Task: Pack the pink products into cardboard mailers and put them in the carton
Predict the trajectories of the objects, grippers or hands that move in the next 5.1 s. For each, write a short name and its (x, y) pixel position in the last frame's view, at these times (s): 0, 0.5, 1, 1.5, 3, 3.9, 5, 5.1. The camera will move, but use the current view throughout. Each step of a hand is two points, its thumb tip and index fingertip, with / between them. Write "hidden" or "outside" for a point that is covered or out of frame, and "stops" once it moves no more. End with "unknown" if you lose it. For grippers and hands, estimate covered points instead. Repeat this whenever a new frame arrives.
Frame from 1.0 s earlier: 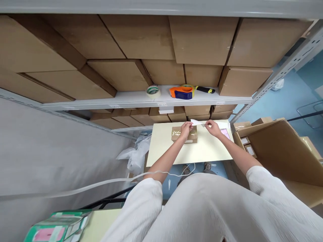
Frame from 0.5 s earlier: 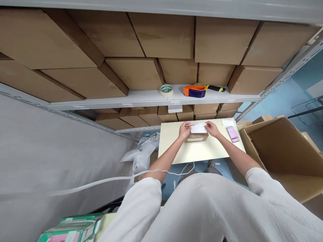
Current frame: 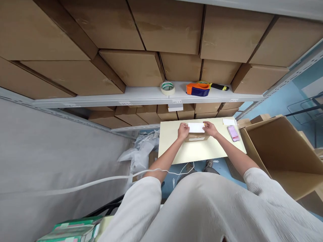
white shipping label: (196, 128) (196, 130) (196, 131) (196, 130) (207, 141) (261, 147) (273, 149) (270, 149)
small brown cardboard mailer: (197, 133) (197, 133) (197, 133) (197, 133) (205, 141) (260, 148) (272, 149) (270, 149)
left hand: (188, 128)/(187, 125) (188, 132)/(189, 127) (188, 132)/(191, 128) (195, 138)/(194, 129) (201, 148)/(208, 135) (251, 152)/(263, 141) (264, 144)/(271, 140) (260, 141)/(265, 138)
right hand: (203, 128)/(202, 123) (204, 130)/(202, 125) (203, 130)/(202, 127) (196, 139)/(198, 129) (209, 150)/(209, 134) (259, 158)/(264, 147) (270, 156)/(276, 153) (269, 156)/(275, 154)

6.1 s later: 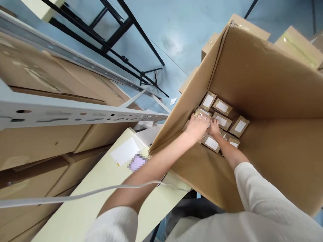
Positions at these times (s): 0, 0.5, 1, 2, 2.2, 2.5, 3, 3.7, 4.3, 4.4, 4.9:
white shipping label: (203, 120) (199, 119) (200, 119) (206, 145) (206, 145) hidden hidden hidden hidden hidden hidden
small brown cardboard mailer: (203, 120) (198, 119) (200, 119) (206, 146) (206, 146) hidden hidden hidden hidden hidden hidden
left hand: (203, 129)/(208, 118) (194, 128)/(198, 122) (198, 127)/(201, 122) (205, 179)/(211, 163) (191, 207)/(196, 186) outside/(150, 238) outside outside outside outside outside
right hand: (204, 128)/(208, 123) (199, 126)/(203, 120) (212, 127)/(211, 122) (245, 174)/(237, 166) (236, 194)/(225, 183) outside/(174, 237) outside outside outside outside outside

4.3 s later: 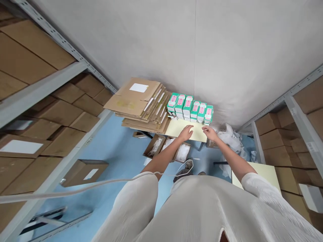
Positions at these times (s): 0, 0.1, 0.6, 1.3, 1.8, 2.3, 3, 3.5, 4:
green and pink product box: (188, 105) (188, 105) (188, 105) (189, 106) (189, 108) (206, 109) (256, 167) (264, 189) (263, 187)
left hand: (191, 131)/(194, 126) (189, 128)/(192, 123) (183, 116)/(186, 112) (186, 116)/(186, 109) (189, 116)/(188, 109) (204, 119)/(205, 111) (246, 176)/(253, 171) (253, 197)/(260, 193) (262, 189)/(268, 191)
right hand: (203, 131)/(201, 129) (200, 127)/(198, 126) (190, 113)/(187, 110) (191, 111)/(192, 107) (188, 111)/(189, 110) (204, 113)/(206, 112) (258, 175)/(253, 172) (264, 198)/(260, 193) (254, 190)/(263, 200)

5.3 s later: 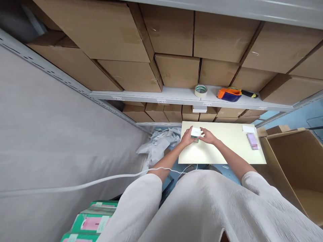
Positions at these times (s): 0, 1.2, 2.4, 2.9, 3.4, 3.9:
left hand: (196, 139)/(193, 127) (194, 134)/(193, 125) (196, 138)/(197, 128) (196, 138)/(199, 132) (195, 138)/(194, 134) (195, 138)/(193, 133)
right hand: (198, 137)/(198, 127) (198, 134)/(196, 130) (200, 131)/(198, 128) (203, 130)/(200, 129) (201, 130)/(198, 130) (197, 134)/(199, 132)

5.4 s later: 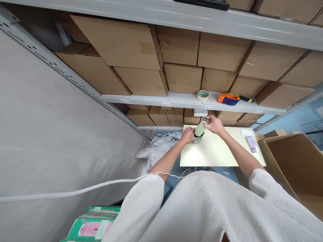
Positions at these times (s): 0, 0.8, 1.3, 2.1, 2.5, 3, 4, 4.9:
pale green bottle: (200, 128) (215, 132) (220, 130) (220, 126) (219, 126) (219, 127) (219, 128) (220, 131)
silver and green bottle lid: (206, 121) (220, 122) (221, 118) (224, 116) (223, 116) (221, 115) (222, 119) (222, 122)
left hand: (196, 138)/(196, 130) (216, 137)/(213, 129) (222, 133)/(219, 127) (223, 134)/(219, 125) (222, 134)/(217, 125) (221, 130)/(216, 125) (221, 135)/(217, 126) (223, 137)/(219, 128)
right hand: (205, 124)/(206, 119) (219, 122)/(219, 122) (222, 126)/(219, 126) (221, 125)/(221, 123) (221, 125)/(220, 123) (222, 126)/(219, 124) (221, 129)/(220, 125) (221, 130)/(221, 125)

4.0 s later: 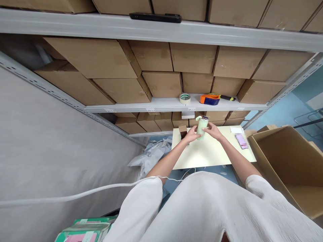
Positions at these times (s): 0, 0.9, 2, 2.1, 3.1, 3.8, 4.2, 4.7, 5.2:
pale green bottle: (202, 128) (202, 131) (202, 134) (201, 134) (198, 133) (197, 132) (197, 132) (198, 133) (196, 130)
silver and green bottle lid: (204, 119) (204, 122) (205, 127) (205, 126) (207, 124) (206, 125) (202, 126) (201, 127) (198, 124)
right hand: (202, 129)/(203, 125) (202, 130)/(204, 125) (201, 130)/(200, 122) (200, 131)/(200, 121) (211, 117)/(205, 121) (206, 122)/(203, 122) (201, 129)/(200, 122) (199, 129)/(201, 127) (203, 121)/(201, 118)

